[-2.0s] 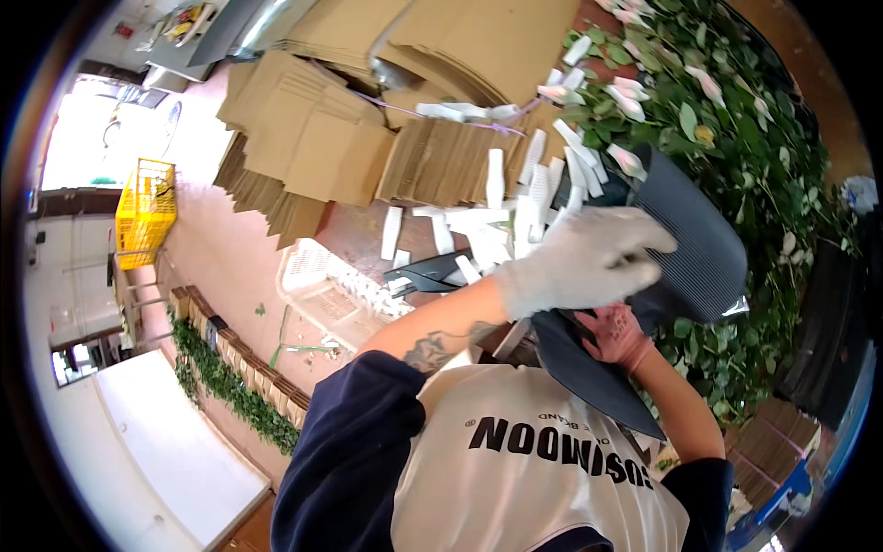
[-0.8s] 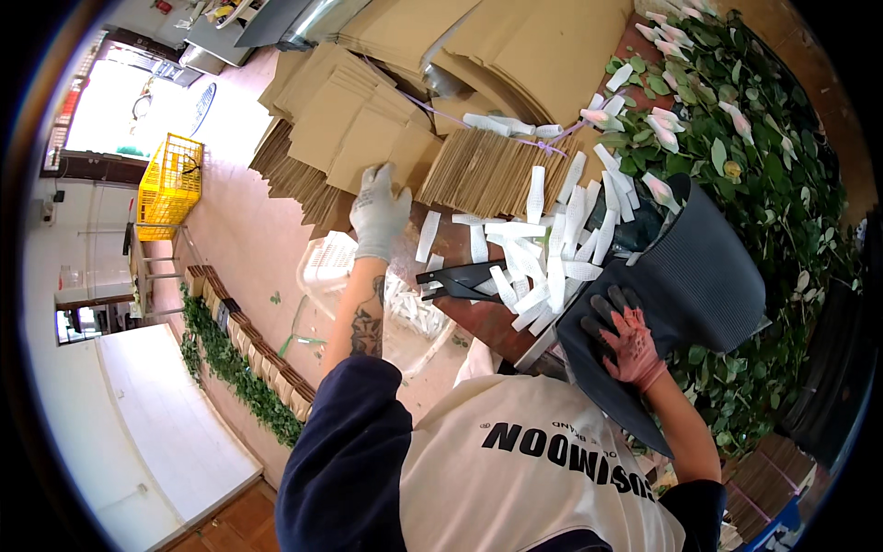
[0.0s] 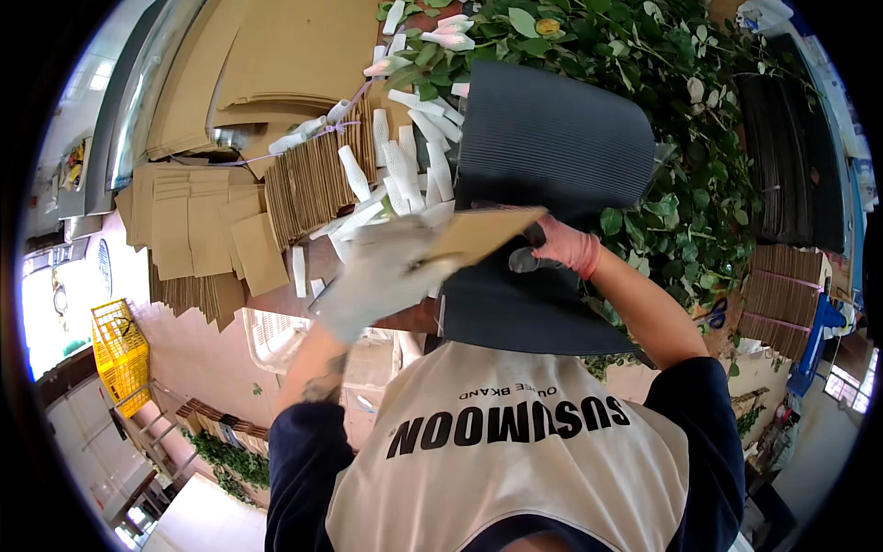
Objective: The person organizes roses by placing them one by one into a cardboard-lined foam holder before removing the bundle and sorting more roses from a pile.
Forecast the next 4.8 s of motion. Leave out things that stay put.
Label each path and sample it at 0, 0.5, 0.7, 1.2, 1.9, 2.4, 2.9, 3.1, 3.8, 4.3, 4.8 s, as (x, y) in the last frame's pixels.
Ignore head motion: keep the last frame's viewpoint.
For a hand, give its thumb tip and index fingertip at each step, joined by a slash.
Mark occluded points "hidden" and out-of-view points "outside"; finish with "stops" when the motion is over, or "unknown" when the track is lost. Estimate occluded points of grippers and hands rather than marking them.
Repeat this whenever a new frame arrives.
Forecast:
black corrugated wrapping sheet: (541, 214) (532, 204) (533, 203) (538, 213) (535, 211) (526, 212) (531, 205) (523, 210) (527, 203) (522, 187) (534, 163)
small brown cardboard rectangle: (476, 237) (505, 234) (506, 233) (520, 245) (494, 236) (491, 235) (494, 253) (496, 228) (493, 241) (515, 233) (515, 233)
white foam net sleeve: hidden (385, 164) (333, 146) (324, 153) stops
left hand: (422, 263)/(412, 241) (427, 218)/(415, 201) (387, 198)/(373, 196) (450, 254)/(433, 259) (451, 260)/(433, 266) (446, 258)/(428, 261) (472, 262)/(484, 247) (474, 266)/(482, 248) (483, 268)/(484, 252) (441, 55)/(422, 48) (478, 96)/(476, 69)
right hand: (510, 259)/(486, 209) (521, 234)/(484, 197) (526, 229)/(486, 197) (543, 240)/(528, 209) (517, 233)/(532, 226) (513, 234)/(524, 231) (488, 212)/(481, 179) (497, 162)/(490, 156) (535, 0)/outside (551, 7)/outside outside

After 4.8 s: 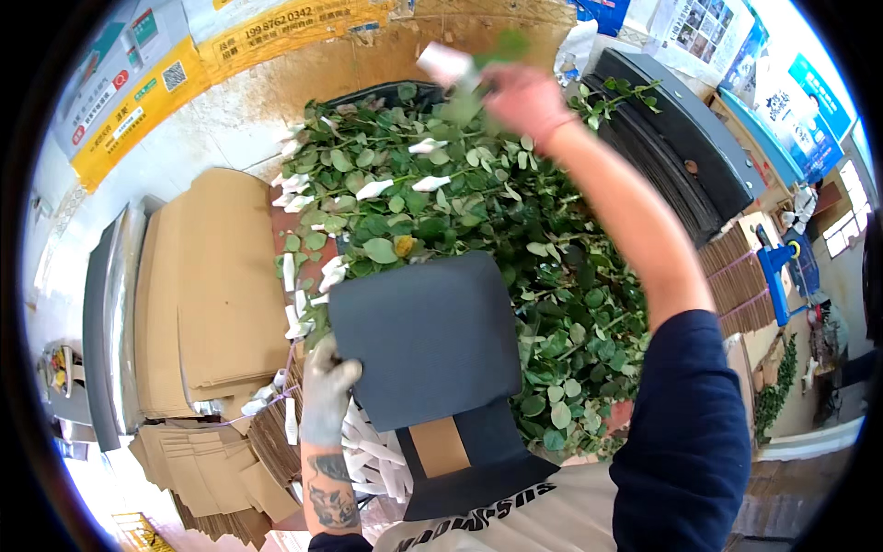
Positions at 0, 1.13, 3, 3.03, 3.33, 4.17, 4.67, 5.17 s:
black corrugated wrapping sheet: (435, 379) (467, 454) stops
bunch of pink roses: (486, 76) (422, 312) (812, 174) (818, 176) (818, 219) (725, 184) (708, 140) (636, 100)
left hand: (360, 375)/(353, 344) (369, 305)/(386, 305) (541, 383)/(556, 356) (547, 389)/(560, 361) (542, 391)/(546, 369) (536, 374)/(552, 357) (535, 370)/(549, 354) (546, 317)/(557, 295)
right hand: (481, 88)/(484, 81) (438, 321)/(422, 288) unknown

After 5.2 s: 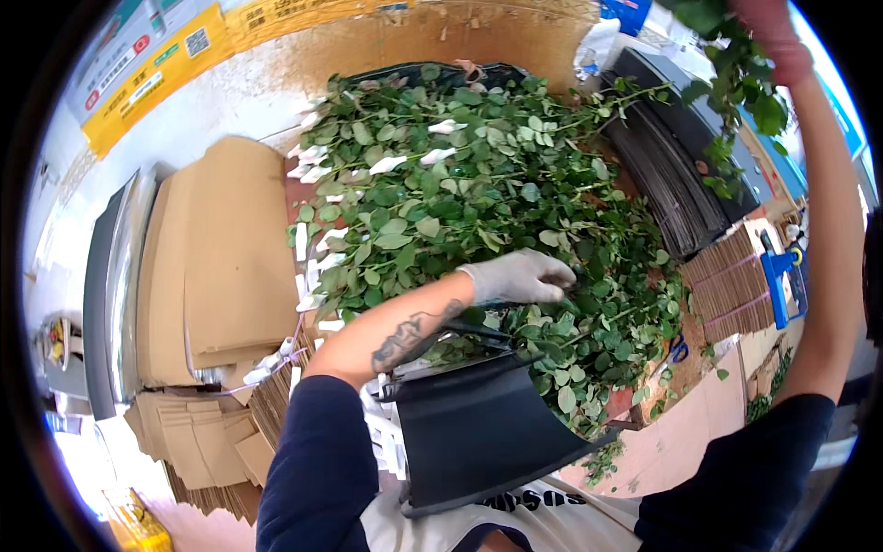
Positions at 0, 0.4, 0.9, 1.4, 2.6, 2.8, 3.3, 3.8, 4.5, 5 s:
bunch of pink roses: (625, 92) (547, 61) (574, 90) (583, 81) (304, 225) (321, 165) (504, 49) (316, 189) (547, 39) hidden
left hand: (541, 294)/(550, 274) (405, 192)/(400, 179) (341, 196)/(327, 181) (333, 143)/(327, 139) (262, 218)/(285, 199) (258, 194)/(285, 181) (298, 255)/(298, 251) (257, 204)/(277, 182) (394, 269)/(375, 240) (394, 270)/(379, 239)

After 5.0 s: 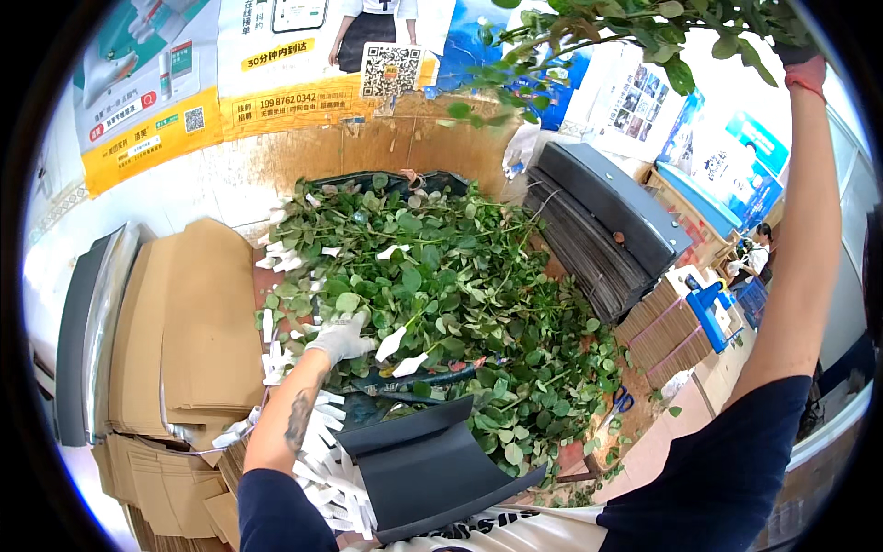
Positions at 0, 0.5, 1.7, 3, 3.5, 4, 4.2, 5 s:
black corrugated wrapping sheet: (425, 472) (438, 485) (412, 447) stops
bunch of pink roses: (648, 34) (701, 270) (439, 469) (427, 471) (426, 468) stops
left hand: (374, 340)/(363, 314) (393, 551)/(416, 511) (334, 480)/(331, 457) (399, 507)/(380, 477) (383, 491)/(377, 480) (387, 490)/(383, 477) (387, 490)/(385, 477) (392, 504)/(392, 496)
right hand: (758, 19)/(755, 11) (734, 198)/(726, 166) (465, 461)/(445, 437) (437, 466)/(417, 448) (435, 462)/(422, 448) (428, 495)/(407, 489) (426, 490)/(408, 478) (424, 481)/(406, 477)

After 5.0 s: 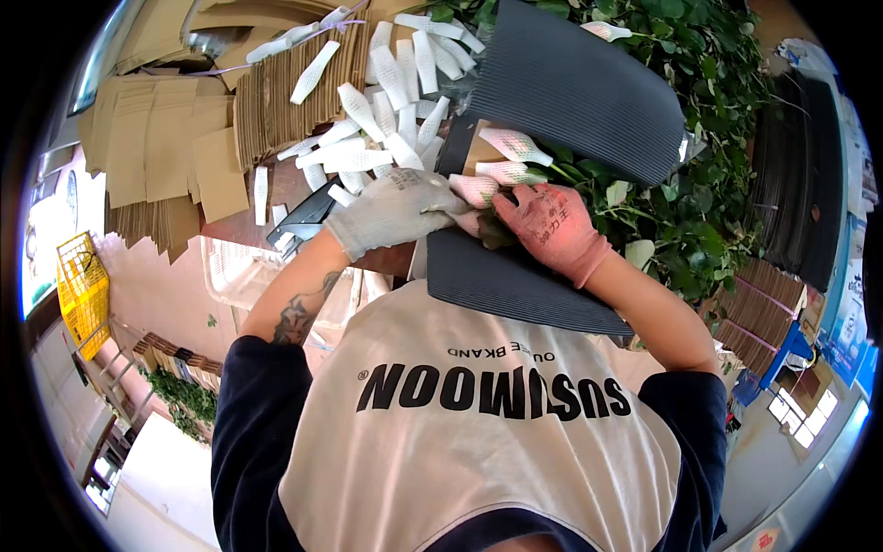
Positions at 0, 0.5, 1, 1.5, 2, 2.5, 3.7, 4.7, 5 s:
bunch of pink roses: (535, 196) (540, 198) (551, 203) (539, 207) (534, 200) (537, 190) (539, 190) (530, 193) (539, 192)
left hand: (450, 221)/(456, 209) (470, 223)/(480, 196) (460, 220)/(480, 192) (470, 227)/(488, 190) (474, 201)/(480, 191) (465, 186)/(482, 182) (469, 200)/(487, 186) (372, 179)/(383, 167) (460, 262)/(459, 246)
right hand: (514, 216)/(497, 196) (547, 194)/(546, 165) (618, 221)/(616, 180) (536, 209)/(537, 180) (537, 193)/(526, 166) (498, 246)/(488, 222) (508, 238)/(501, 220) (509, 241)/(501, 220) (522, 232)/(519, 213)

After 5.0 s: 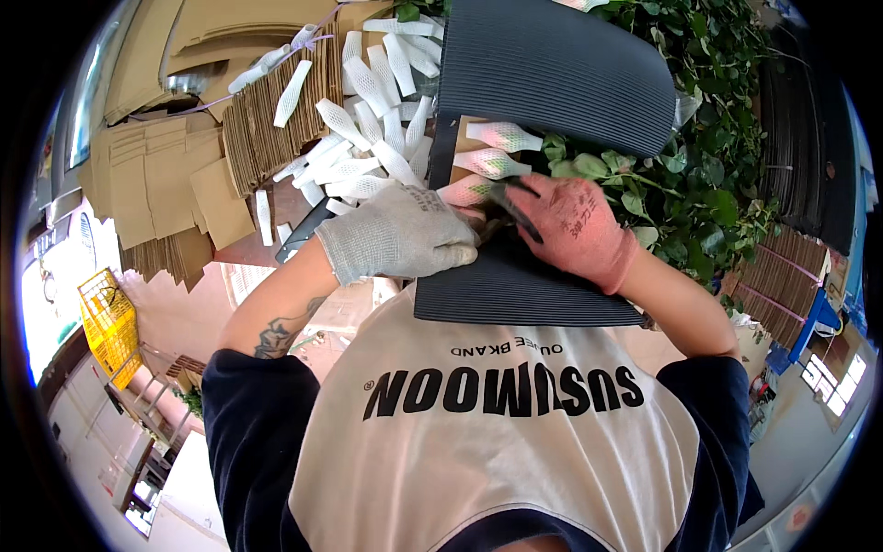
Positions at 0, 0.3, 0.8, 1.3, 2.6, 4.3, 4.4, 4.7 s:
left hand: (460, 260)/(460, 244) (461, 252)/(459, 238) (448, 201)/(443, 183) (438, 193)/(436, 184) (469, 237)/(470, 211) (473, 226)/(478, 204) (475, 220)/(480, 196) (473, 215)/(474, 191)
right hand: (523, 223)/(517, 204) (521, 215)/(506, 184) (517, 217)/(501, 186) (515, 209)/(506, 184) (521, 186)/(515, 157) (522, 180)/(506, 157) (521, 179)/(506, 157) (532, 168)/(527, 132)

